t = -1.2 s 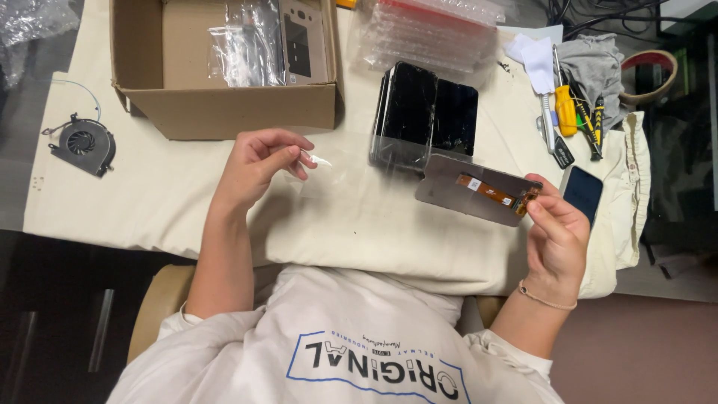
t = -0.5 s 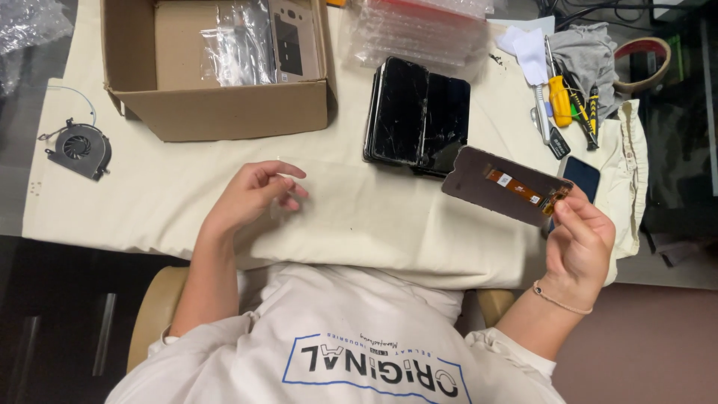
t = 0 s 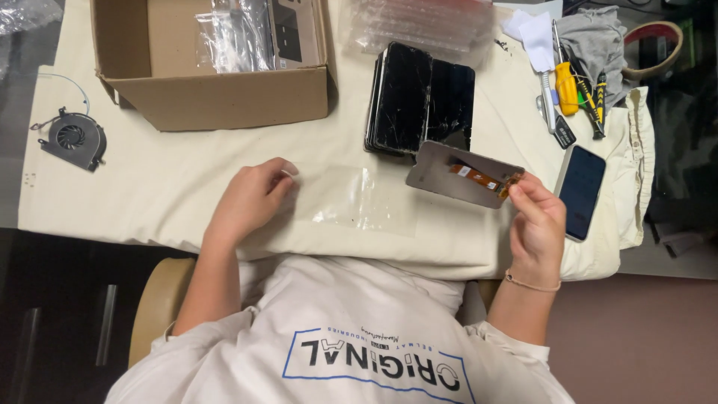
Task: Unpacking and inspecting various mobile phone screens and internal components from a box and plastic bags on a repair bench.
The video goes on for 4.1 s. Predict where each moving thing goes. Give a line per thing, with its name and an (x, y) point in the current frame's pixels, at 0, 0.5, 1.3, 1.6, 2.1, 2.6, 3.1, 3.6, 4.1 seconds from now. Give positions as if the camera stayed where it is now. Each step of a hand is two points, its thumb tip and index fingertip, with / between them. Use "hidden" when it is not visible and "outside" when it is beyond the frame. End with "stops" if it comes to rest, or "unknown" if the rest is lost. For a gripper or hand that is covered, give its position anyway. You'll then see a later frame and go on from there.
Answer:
phone screen with orange flex cable: (464, 175) (412, 210) (406, 203) stops
empty clear plastic sleeve: (353, 200) (277, 175) (391, 118) outside outside outside outside (430, 4) (423, 10)
left hand: (289, 183)/(293, 175) (187, 174)/(205, 167) (298, 68)/(306, 79) outside outside outside outside (353, 5)/outside (363, 125)/(363, 112)
right hand: (511, 189)/(513, 187) (453, 210)/(454, 206) (477, 90)/(490, 80) outside (531, 3)/outside outside (524, 4)/outside (512, 21)/outside (494, 159)/(499, 154)

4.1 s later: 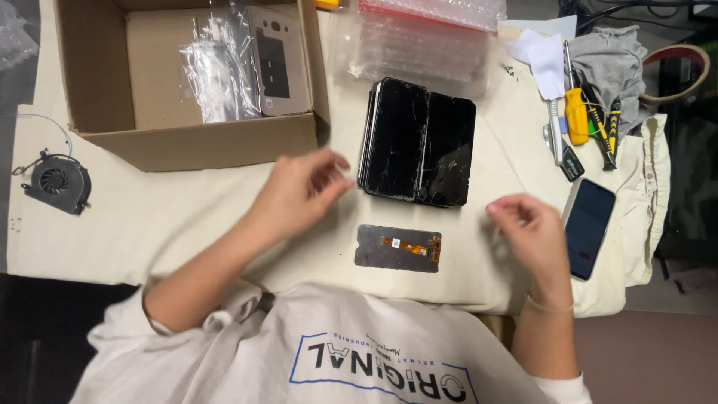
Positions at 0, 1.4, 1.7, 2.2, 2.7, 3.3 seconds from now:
phone screen with orange flex cable: (397, 248) (429, 253) (467, 219) (454, 149) (446, 139) (380, 136)
left hand: (346, 183)/(347, 168) (387, 331)/(391, 321) (436, 305)/(441, 293) (466, 199)/(470, 198) (459, 204)/(457, 196) (228, 75)/(232, 75)
right hand: (488, 209)/(493, 203) (501, 235)/(492, 217) (512, 182)/(518, 167) (472, 114)/(476, 102) (466, 110)/(476, 96) (270, 19)/outside

